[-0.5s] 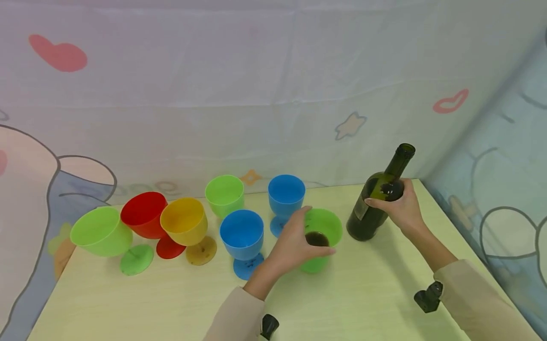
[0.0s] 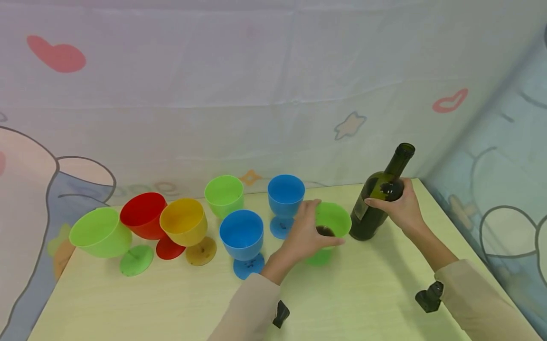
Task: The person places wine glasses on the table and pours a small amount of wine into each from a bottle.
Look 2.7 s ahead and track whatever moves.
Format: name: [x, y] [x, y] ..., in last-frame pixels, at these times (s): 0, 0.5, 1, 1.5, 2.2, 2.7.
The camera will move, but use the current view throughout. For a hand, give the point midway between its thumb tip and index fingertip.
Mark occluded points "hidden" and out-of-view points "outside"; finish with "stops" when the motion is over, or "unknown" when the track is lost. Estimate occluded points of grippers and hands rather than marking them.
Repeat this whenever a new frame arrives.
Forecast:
green plastic goblet: [327, 230] [329, 218] [331, 212] stops
left hand: [326, 215] [325, 204] [326, 199] [325, 196] [290, 186] [286, 187]

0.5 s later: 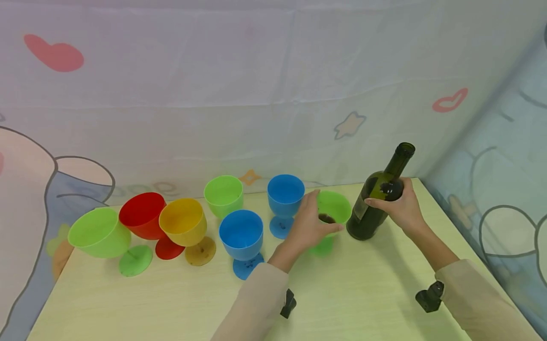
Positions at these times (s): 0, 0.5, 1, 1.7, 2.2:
left hand: [325, 204] [326, 198] [325, 195] [289, 186] [286, 186]

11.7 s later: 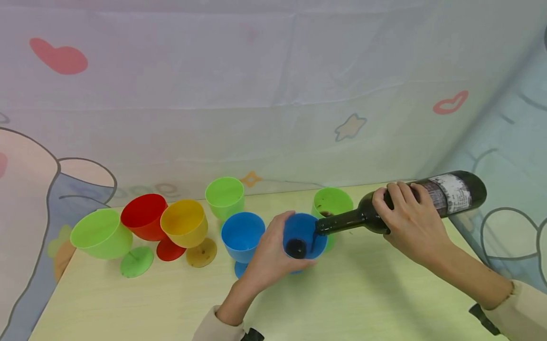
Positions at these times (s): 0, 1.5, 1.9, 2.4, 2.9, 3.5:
dark green wine bottle: [409, 204] [409, 204] [406, 209] [403, 214] [395, 221] [387, 220]
right hand: [375, 205] [375, 206] [374, 210] [372, 214] [368, 219] [373, 212]

